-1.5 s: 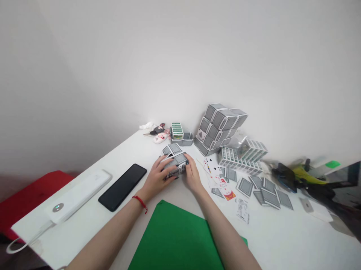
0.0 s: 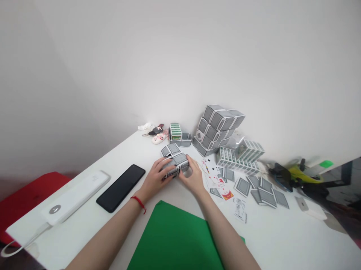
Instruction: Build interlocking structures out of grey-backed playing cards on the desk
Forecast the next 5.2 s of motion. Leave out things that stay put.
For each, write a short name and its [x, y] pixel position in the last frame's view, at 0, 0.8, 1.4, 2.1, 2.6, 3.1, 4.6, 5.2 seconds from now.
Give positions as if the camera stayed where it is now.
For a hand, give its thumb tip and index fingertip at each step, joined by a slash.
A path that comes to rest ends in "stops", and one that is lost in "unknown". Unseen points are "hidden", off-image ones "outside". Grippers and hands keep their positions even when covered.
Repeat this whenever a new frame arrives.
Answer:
small L-shaped structure of grey-backed playing cards: [175, 158] [175, 159] [174, 158] [179, 161] [180, 164] [180, 163] [180, 161] [180, 159]
left hand: [171, 175]/[176, 168] [171, 176]/[176, 170] [171, 176]/[176, 170] [174, 186]/[182, 177] [174, 182]/[174, 181] [176, 182]/[177, 176] [179, 177]/[178, 177] [177, 171]/[178, 171]
right hand: [182, 171]/[187, 155] [187, 173]/[179, 162] [185, 172]/[179, 164] [194, 166]/[195, 155] [195, 171]/[198, 176] [188, 184]/[194, 168] [180, 179]/[192, 166] [180, 178]/[192, 165]

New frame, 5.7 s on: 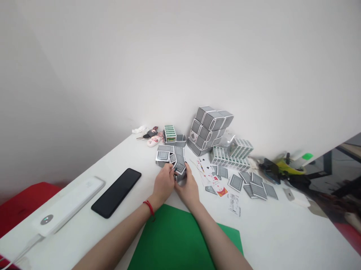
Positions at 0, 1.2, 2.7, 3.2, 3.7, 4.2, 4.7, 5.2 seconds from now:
left hand: [172, 170]/[174, 171] [174, 170]/[173, 172] [171, 168]/[173, 165] [172, 173]/[173, 174] [176, 178]/[176, 176] [173, 180]/[176, 179] [162, 172]/[155, 154] [165, 175]/[160, 158]
right hand: [176, 180]/[186, 164] [176, 180]/[187, 165] [176, 181]/[186, 164] [176, 180]/[187, 165] [178, 180]/[186, 164] [178, 179]/[185, 164] [183, 179]/[189, 163] [183, 179]/[190, 162]

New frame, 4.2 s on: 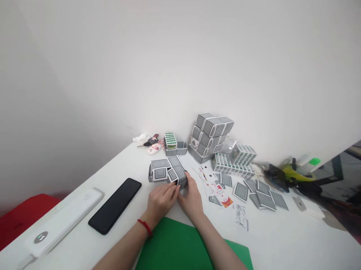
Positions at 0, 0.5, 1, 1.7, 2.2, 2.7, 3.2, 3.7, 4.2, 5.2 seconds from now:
left hand: [175, 191]/[177, 189] [163, 181]/[155, 163] [166, 185]/[161, 167] [169, 183]/[164, 168] [166, 179]/[165, 169] [176, 190]/[181, 183] [175, 188]/[179, 181] [175, 190]/[180, 180] [185, 192]/[176, 173] [182, 186]/[177, 175]
right hand: [180, 189]/[187, 173] [186, 189]/[191, 171] [185, 189]/[192, 171] [185, 182]/[183, 170] stops

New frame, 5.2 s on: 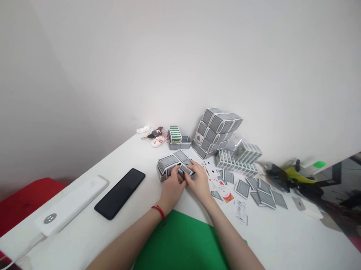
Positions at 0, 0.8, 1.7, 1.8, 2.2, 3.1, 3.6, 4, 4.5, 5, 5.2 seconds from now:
left hand: [185, 179]/[180, 169] [181, 179]/[181, 173] [185, 182]/[182, 174] [184, 183]/[183, 177] [170, 177]/[170, 162] [168, 168]/[168, 162] stops
right hand: [188, 173]/[186, 168] [186, 171]/[185, 166] [191, 180]/[183, 169] [191, 178]/[183, 168] [183, 176]/[195, 159] [185, 178]/[190, 163] [182, 176]/[186, 167] [177, 178]/[177, 168] [176, 174]/[176, 174] stops

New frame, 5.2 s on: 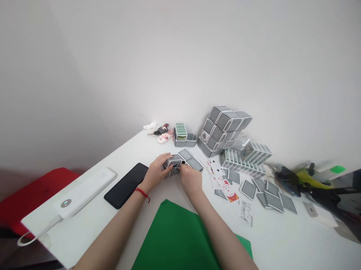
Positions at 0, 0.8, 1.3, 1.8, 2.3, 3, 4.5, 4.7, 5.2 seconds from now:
left hand: [172, 166]/[174, 158] [172, 165]/[173, 158] [174, 174]/[174, 159] stops

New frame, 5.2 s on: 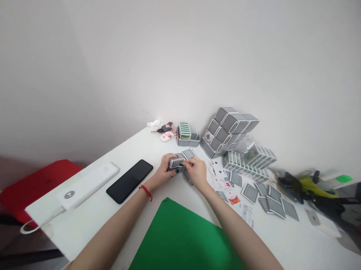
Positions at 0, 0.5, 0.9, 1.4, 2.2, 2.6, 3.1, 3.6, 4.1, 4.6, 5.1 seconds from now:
left hand: [176, 171]/[177, 158] [177, 171]/[177, 158] [172, 164]/[177, 158] [172, 165]/[176, 160] [176, 171]/[175, 159] stops
right hand: [184, 162]/[184, 166] [184, 163]/[183, 167] [185, 164]/[183, 168] [185, 166]/[183, 168] [183, 167]/[185, 169] [184, 165]/[184, 169] [187, 164]/[185, 168] [190, 175]/[198, 156] [199, 161]/[198, 157] [190, 160]/[185, 157] [192, 163]/[189, 153]

